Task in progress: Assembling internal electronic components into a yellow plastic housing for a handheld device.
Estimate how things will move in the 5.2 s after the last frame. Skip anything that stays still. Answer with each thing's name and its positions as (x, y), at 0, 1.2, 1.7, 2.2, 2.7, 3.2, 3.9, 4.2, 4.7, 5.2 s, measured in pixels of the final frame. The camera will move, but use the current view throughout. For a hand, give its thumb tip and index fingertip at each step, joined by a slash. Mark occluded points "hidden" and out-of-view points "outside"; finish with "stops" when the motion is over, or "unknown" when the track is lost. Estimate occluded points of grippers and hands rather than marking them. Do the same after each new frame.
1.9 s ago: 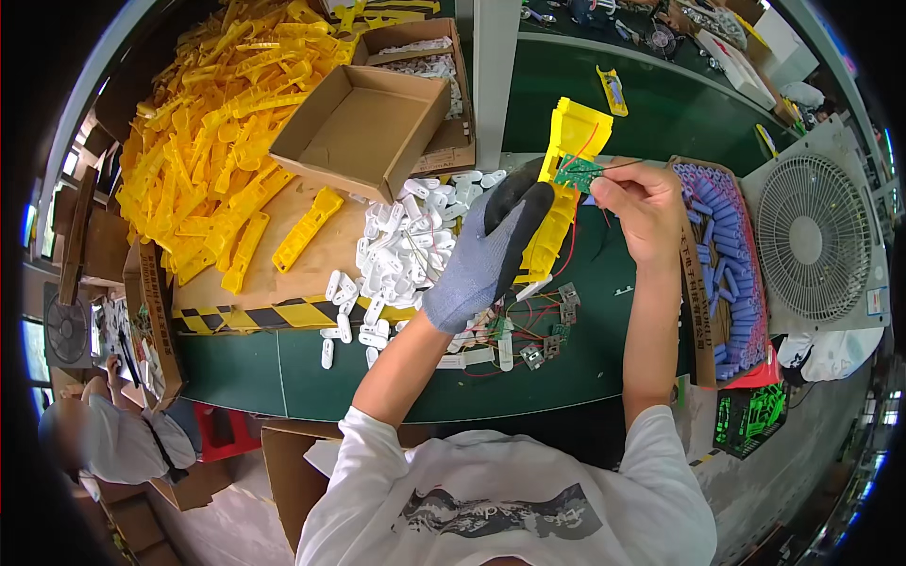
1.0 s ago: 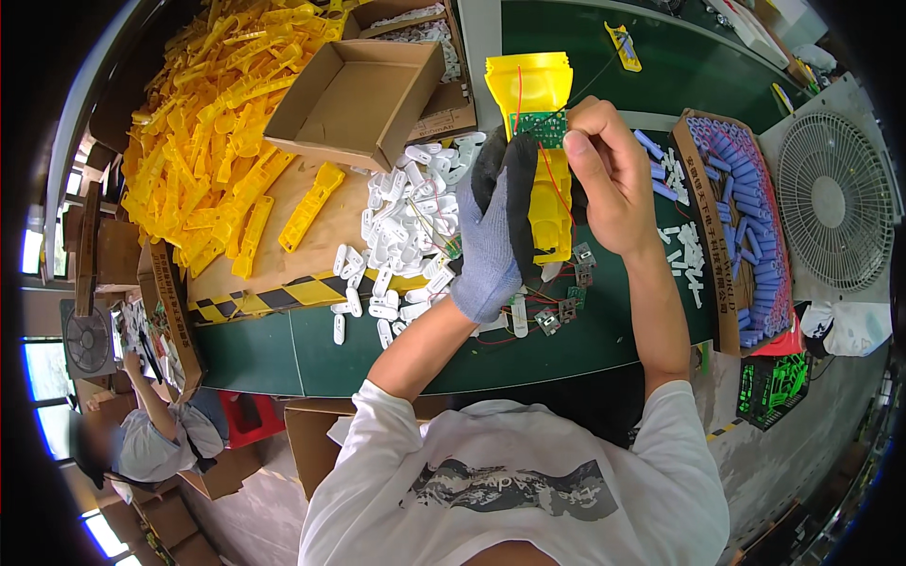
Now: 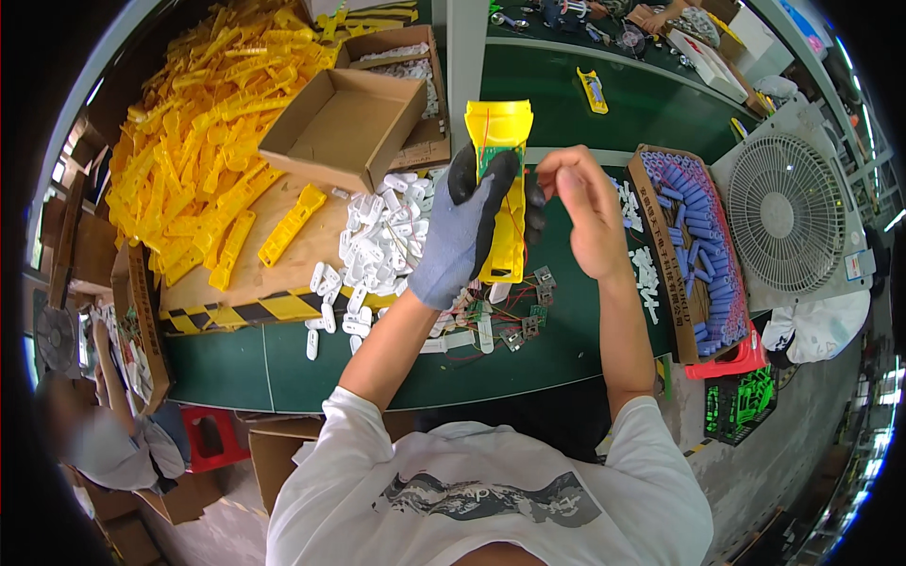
yellow plastic housing: (501, 191) (521, 206) (514, 204) (528, 221) (430, 194) (380, 184) (438, 172) (474, 189) (470, 175) (466, 176)
green circuit board with wires: (500, 160) (519, 169) (515, 168) (526, 172) hidden hidden (420, 127) (465, 154) (468, 155) (456, 154)
white wired connector piece: (500, 291) (522, 288) (517, 275) (531, 292) (439, 234) hidden hidden hidden hidden hidden
small white plastic clip: hidden hidden hidden hidden hidden hidden (505, 237) (513, 182) (497, 152) (486, 154)
left hand: (511, 155)/(512, 156) (534, 168)/(535, 166) (518, 167)/(526, 177) (529, 168)/(542, 177) (356, 86)/(392, 88) (285, 124)/(305, 114) (434, 118)/(435, 96) (480, 151)/(476, 128) (471, 154)/(466, 118) (469, 157)/(459, 135)
right hand: (554, 175)/(544, 170) (524, 298)/(526, 280) (523, 270)/(542, 239) (534, 289)/(551, 224) (466, 258)/(474, 173) (475, 282)/(486, 277) (514, 219)/(521, 224) (510, 172)/(514, 174) (490, 177)/(495, 136) (483, 184)/(488, 135)

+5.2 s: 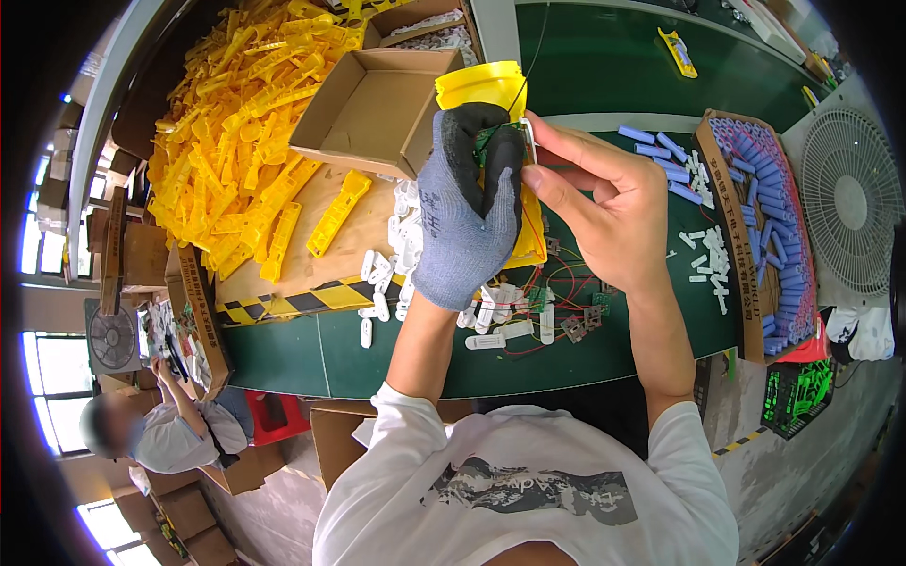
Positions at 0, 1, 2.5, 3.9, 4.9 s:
yellow plastic housing: (510, 167) (613, 231) (619, 322) (608, 328) (600, 341)
green circuit board with wires: (495, 143) (618, 225) (616, 323) (611, 317) hidden
small white plastic clip: (529, 141) (638, 235) (648, 324) (638, 313) hidden
left hand: (511, 145)/(497, 119) (612, 233)/(625, 215) (627, 325)/(633, 304) (615, 337)/(592, 263) (582, 356)/(597, 342)
right hand: (528, 177)/(528, 119) (629, 260)/(648, 215) (642, 345)/(658, 321) (645, 335)/(635, 336) (606, 364)/(630, 340)

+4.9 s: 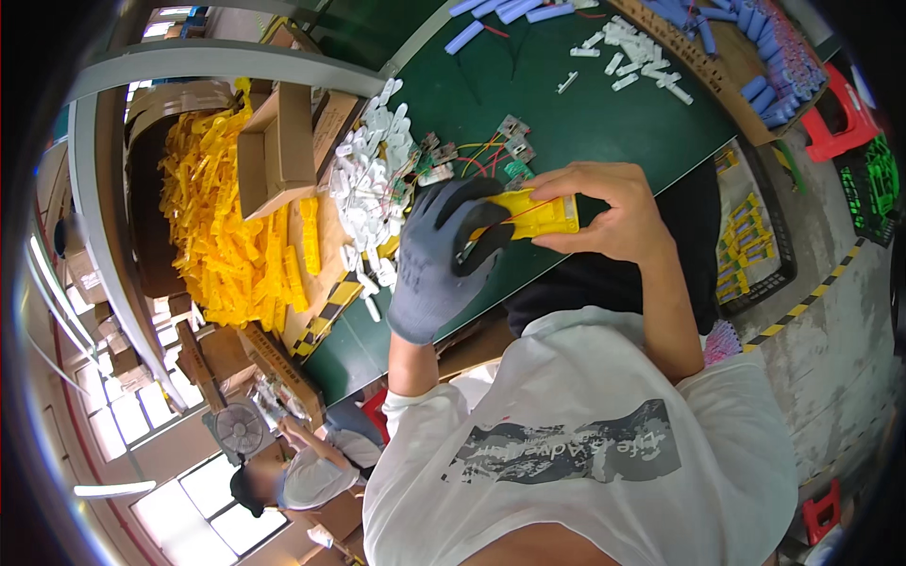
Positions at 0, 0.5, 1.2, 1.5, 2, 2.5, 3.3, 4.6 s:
yellow plastic housing: (510, 216) (554, 213) (559, 202) (559, 205) (556, 209) (556, 215) (556, 213) hidden
blue cylindrical battery: (549, 13) (549, 13) (531, 45) (567, 214) (565, 205) (556, 211) (566, 208) hidden
left hand: (502, 241)/(500, 220) (545, 239)/(538, 223) (556, 235)/(547, 216) (556, 240)/(545, 211) (555, 241)/(540, 208) (553, 243)/(541, 209) (552, 235)/(541, 210) unknown
right hand: (543, 236)/(543, 198) (607, 215)/(596, 183) (551, 50)/(545, 28) (583, 225)/(572, 208) (592, 205)/(573, 193) (579, 219)/(555, 209) (590, 215)/(573, 194) (587, 73)/(595, 69)

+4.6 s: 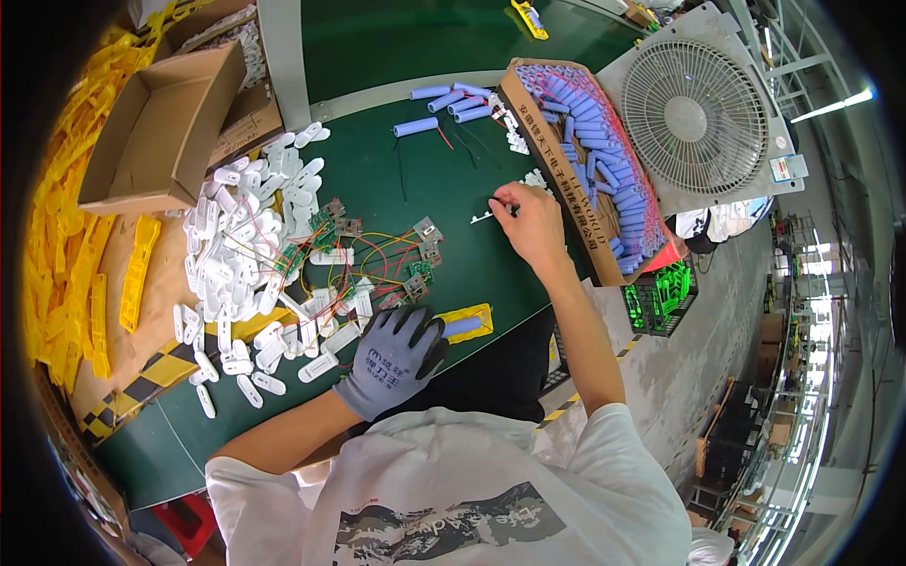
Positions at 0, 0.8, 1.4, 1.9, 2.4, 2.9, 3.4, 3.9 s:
yellow plastic housing: hidden (448, 324) (452, 325) (456, 328) (456, 330) (460, 335) (429, 29) (344, 3)
blue cylindrical battery: hidden (462, 324) (464, 324) (468, 327) (471, 328) (477, 332) (442, 35) hidden
small white plastic clip: hidden hidden (494, 286) (498, 320) (499, 317) hidden hidden hidden
right hand: (495, 202)/(504, 201) (515, 198)/(522, 194) (500, 275)/(493, 268) (506, 313)/(503, 308) (497, 321)/(497, 301) (500, 343)/(492, 310) (438, 54)/(464, 56) (364, 39)/(382, 29)

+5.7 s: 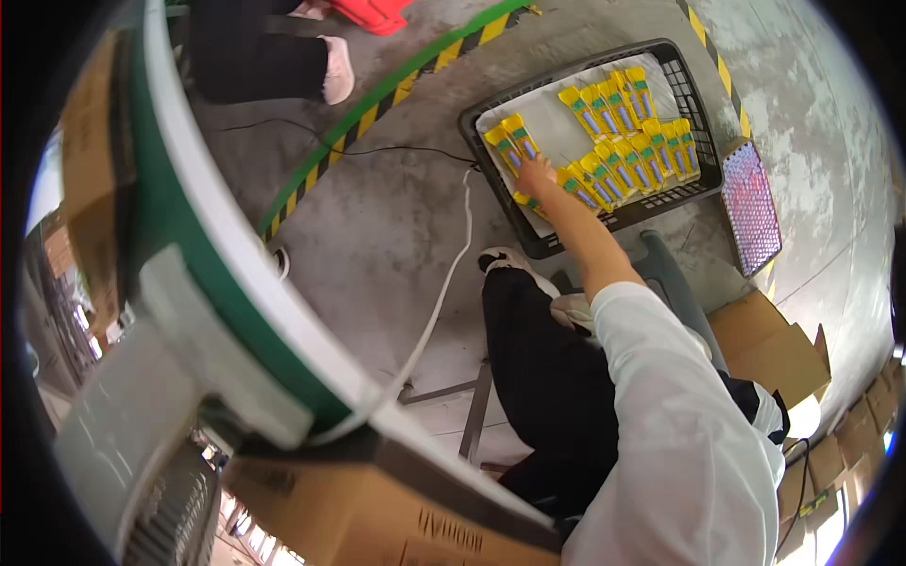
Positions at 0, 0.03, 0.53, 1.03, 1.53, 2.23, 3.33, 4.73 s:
pair of assembled yellow housings: (512, 144) (512, 144) (510, 141) (509, 147) (509, 146) (513, 146) (317, 560) (319, 511)
left hand: (565, 479)/(534, 471) (563, 476)/(533, 467) (540, 479)/(509, 468) (517, 479)/(485, 464) (496, 484)/(465, 463) (580, 480)/(550, 466) (614, 429)/(578, 409) outside
right hand: (523, 180)/(526, 157) (523, 181)/(526, 156) (513, 168)/(519, 151) (515, 167)/(525, 160) (520, 170)/(522, 153) (548, 179)/(544, 148) outside/(328, 555) (533, 545)/(531, 536)

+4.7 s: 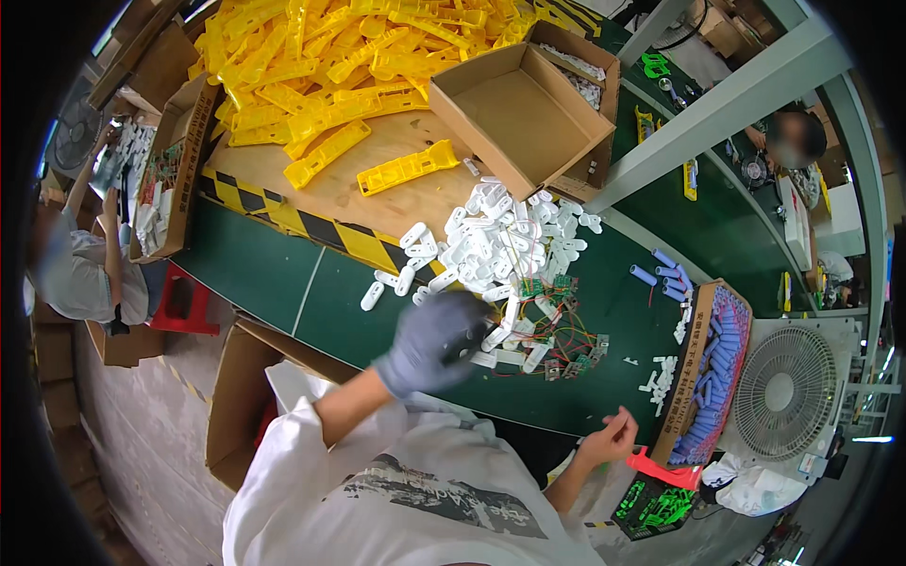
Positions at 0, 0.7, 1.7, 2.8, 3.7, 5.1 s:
yellow plastic housing: (408, 167) (312, 226) (617, 331) (644, 310) (591, 225) (645, 270)
green circuit board with wires: hidden hidden (709, 379) (646, 357) (624, 303) (667, 279)
left hand: (472, 342)/(481, 318) (298, 253)/(330, 233) (620, 381)/(635, 352) (629, 351)/(645, 302) (582, 288)/(577, 219) (644, 276)/(648, 239)
right hand: (616, 405)/(613, 401) (598, 370)/(603, 366) (709, 395)/(717, 360) (660, 356)/(648, 355) (634, 314)/(634, 291) (680, 291)/(684, 275)

